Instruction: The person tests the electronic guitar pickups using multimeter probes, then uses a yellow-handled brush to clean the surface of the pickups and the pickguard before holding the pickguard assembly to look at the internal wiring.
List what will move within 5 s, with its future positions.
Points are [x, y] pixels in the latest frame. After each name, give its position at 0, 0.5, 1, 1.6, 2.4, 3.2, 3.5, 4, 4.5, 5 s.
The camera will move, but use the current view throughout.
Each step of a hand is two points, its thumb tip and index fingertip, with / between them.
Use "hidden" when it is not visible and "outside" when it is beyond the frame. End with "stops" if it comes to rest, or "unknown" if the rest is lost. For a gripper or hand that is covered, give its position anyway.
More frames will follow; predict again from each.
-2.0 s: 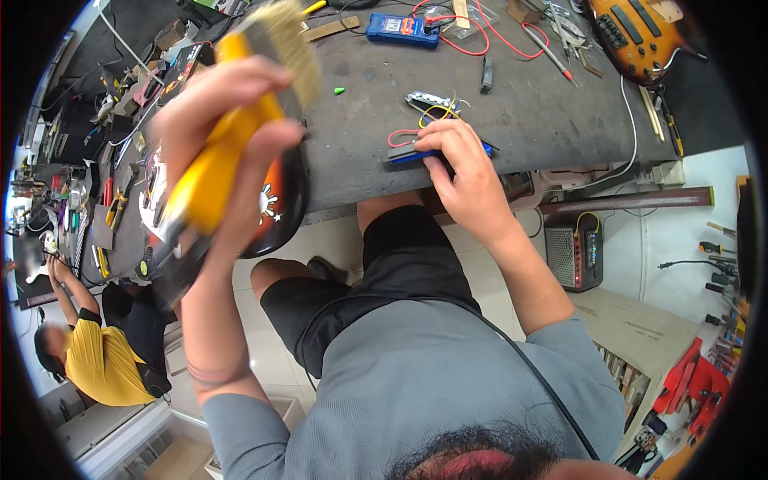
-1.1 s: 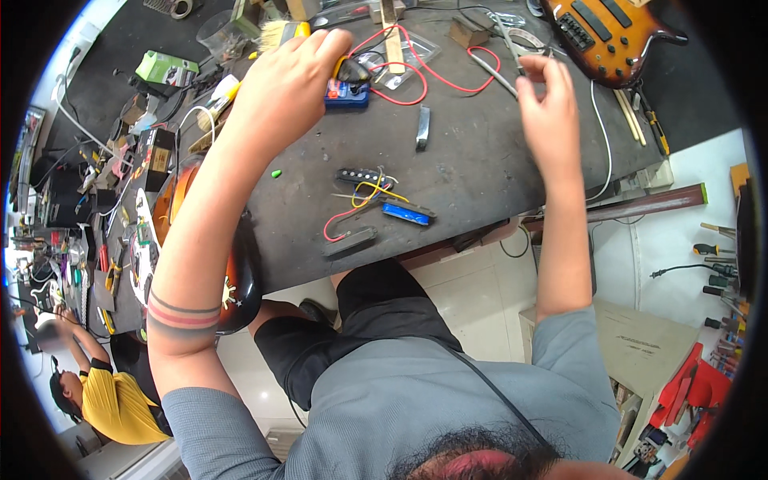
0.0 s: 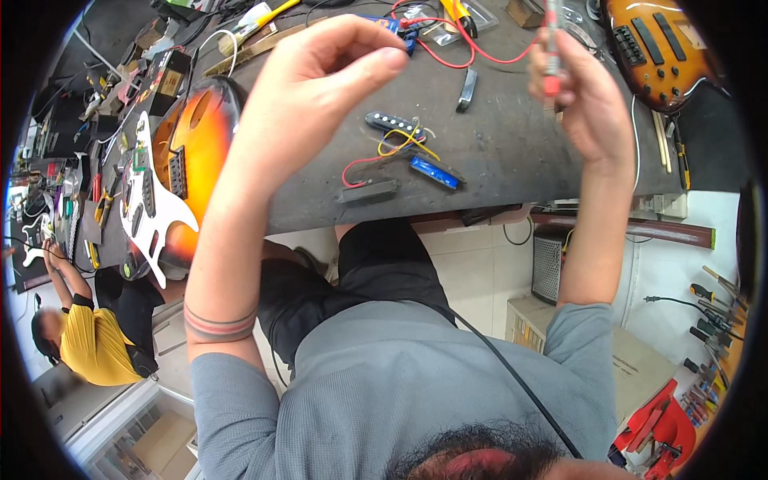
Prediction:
red-tipped gray multimeter probe: [552, 54] [326, 98] [288, 150] [297, 156] [296, 162] [301, 173] stops
black-tipped gray multimeter probe: hidden [448, 110] [457, 151] [454, 150] [452, 150] [451, 159] stops
left hand: [408, 66]/[407, 55] [344, 154]/[341, 161] [320, 163]/[322, 155] [328, 163]/[325, 154] [333, 169]/[327, 156] [333, 179]/[331, 166] unknown
right hand: [562, 36]/[539, 43] [434, 117]/[411, 88] [427, 158]/[446, 133] [420, 159]/[439, 130] [412, 162]/[437, 129] [411, 173]/[431, 130] stops

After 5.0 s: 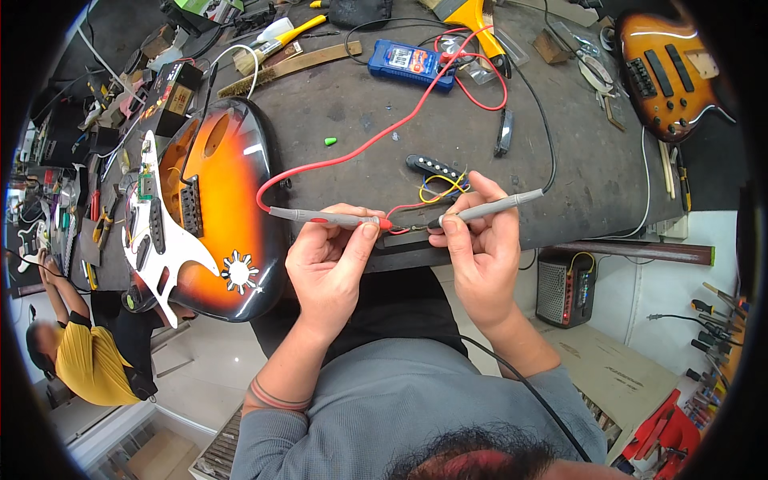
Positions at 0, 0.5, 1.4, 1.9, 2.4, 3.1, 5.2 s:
red-tipped gray multimeter probe: [331, 217] [331, 217] [333, 216] [333, 216] [332, 217] [315, 195] [530, 175]
black-tipped gray multimeter probe: [490, 208] [490, 207] [489, 206] [490, 206] [489, 206] [560, 182] hidden
left hand: [369, 227]/[366, 211] [368, 227]/[365, 211] [370, 226]/[366, 210] [369, 226]/[367, 211] [369, 226]/[365, 210] [332, 211]/[336, 193] [261, 334]/[256, 324]
right hand: [447, 223]/[469, 174] [447, 222]/[469, 173] [445, 221]/[470, 172] [445, 218]/[470, 169] [445, 219]/[470, 170] [557, 176]/[554, 141] [573, 106]/[564, 86]

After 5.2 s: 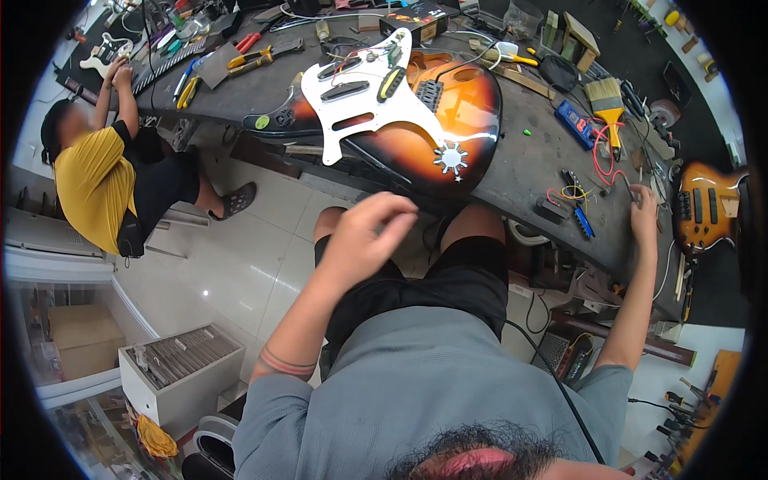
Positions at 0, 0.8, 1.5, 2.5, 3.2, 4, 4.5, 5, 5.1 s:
white pickguard with pickups and wiring: [366, 98] [369, 92] [361, 134] [418, 262] [425, 272] [426, 277] stops
left hand: [415, 219]/[417, 209] [348, 140]/[355, 148] [323, 188]/[333, 160] [368, 309]/[378, 281] [370, 323]/[382, 295] [370, 325]/[383, 297] stops
right hand: [637, 203]/[636, 187] [438, 102]/[436, 108] [440, 205]/[428, 196] [486, 220]/[458, 203] [512, 212]/[486, 212] [513, 222]/[494, 208] [511, 221]/[495, 208] [495, 231]/[467, 221] [488, 246]/[453, 232]

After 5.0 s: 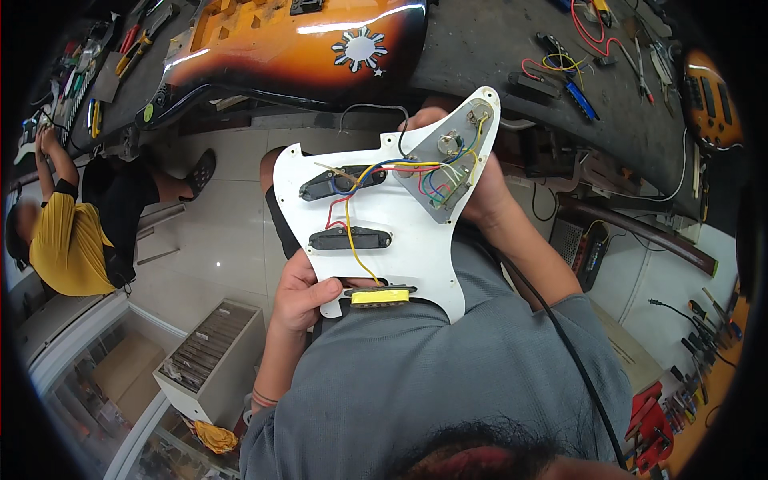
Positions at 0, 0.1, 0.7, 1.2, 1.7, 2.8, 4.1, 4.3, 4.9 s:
white pickguard with pickups and wiring: [384, 211] [386, 211] [384, 212] [387, 210] [388, 214] [375, 209] [360, 201] [352, 189] [351, 206]
left hand: [336, 284]/[347, 239] [335, 284]/[348, 240] [335, 285]/[349, 244] [336, 283]/[348, 240] [336, 286]/[349, 243] [328, 279]/[336, 235] [278, 253]/[302, 217] [245, 237]/[278, 196] [226, 254]/[259, 194]
right hand: [462, 128]/[421, 123] [456, 150]/[407, 140] [425, 170]/[392, 162] [432, 166]/[393, 150] [448, 159]/[406, 135] [440, 156]/[404, 149] [426, 193]/[404, 140] [424, 172]/[416, 120] [457, 188]/[410, 136]

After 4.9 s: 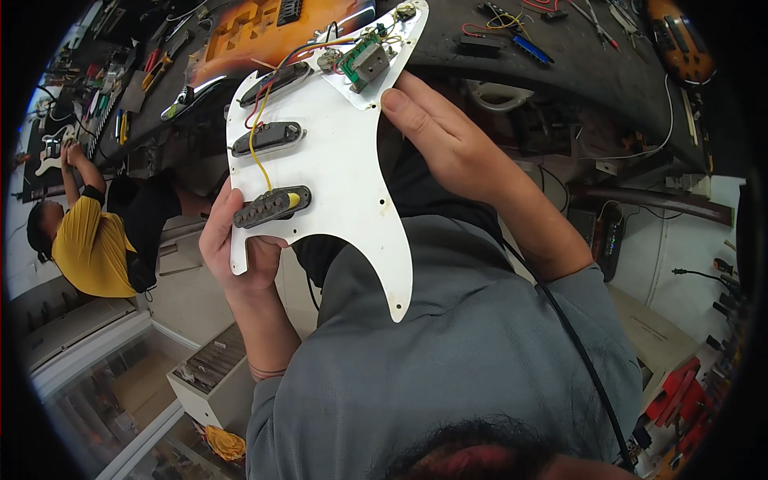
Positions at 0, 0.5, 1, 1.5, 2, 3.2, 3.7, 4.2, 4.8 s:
white pickguard with pickups and wiring: [322, 144] [328, 136] [328, 133] [345, 133] [355, 135] [373, 148] [348, 129] [336, 38] [580, 49]
left hand: [225, 199]/[257, 154] [230, 188]/[266, 144] [234, 173]/[268, 140] [256, 174]/[289, 139] [273, 170]/[308, 144] [299, 184]/[331, 160] [279, 179]/[309, 151] [258, 63]/[291, 45] [557, 35]/[570, 45]
right hand: [387, 96]/[359, 80] [393, 89]/[364, 62] [387, 83]/[370, 59] [400, 92]/[373, 76] [417, 107]/[408, 56] [436, 132]/[421, 78] [453, 88]/[442, 51] [566, 35]/[570, 23] [640, 111]/[619, 92]

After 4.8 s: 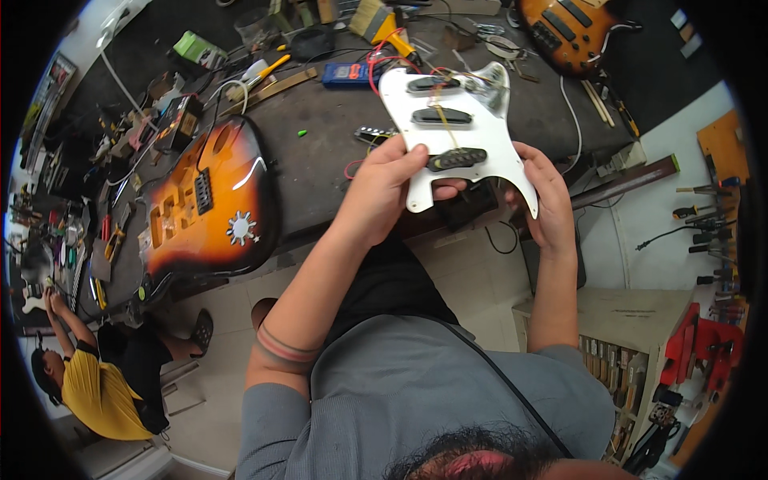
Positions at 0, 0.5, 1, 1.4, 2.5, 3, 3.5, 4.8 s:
white pickguard with pickups and wiring: [456, 126] [531, 127] [536, 118] [529, 116] stops
left hand: [421, 143]/[440, 138] [510, 147]/[509, 146] [410, 265]/[420, 251] [310, 287]/[317, 274] unknown
right hand: [531, 160]/[507, 148] [574, 169]/[569, 154] [568, 155]/[567, 142] [566, 154]/[572, 139] [317, 194]/[302, 186] [315, 224]/[297, 214] [444, 156]/[441, 142] [431, 172]/[431, 155]

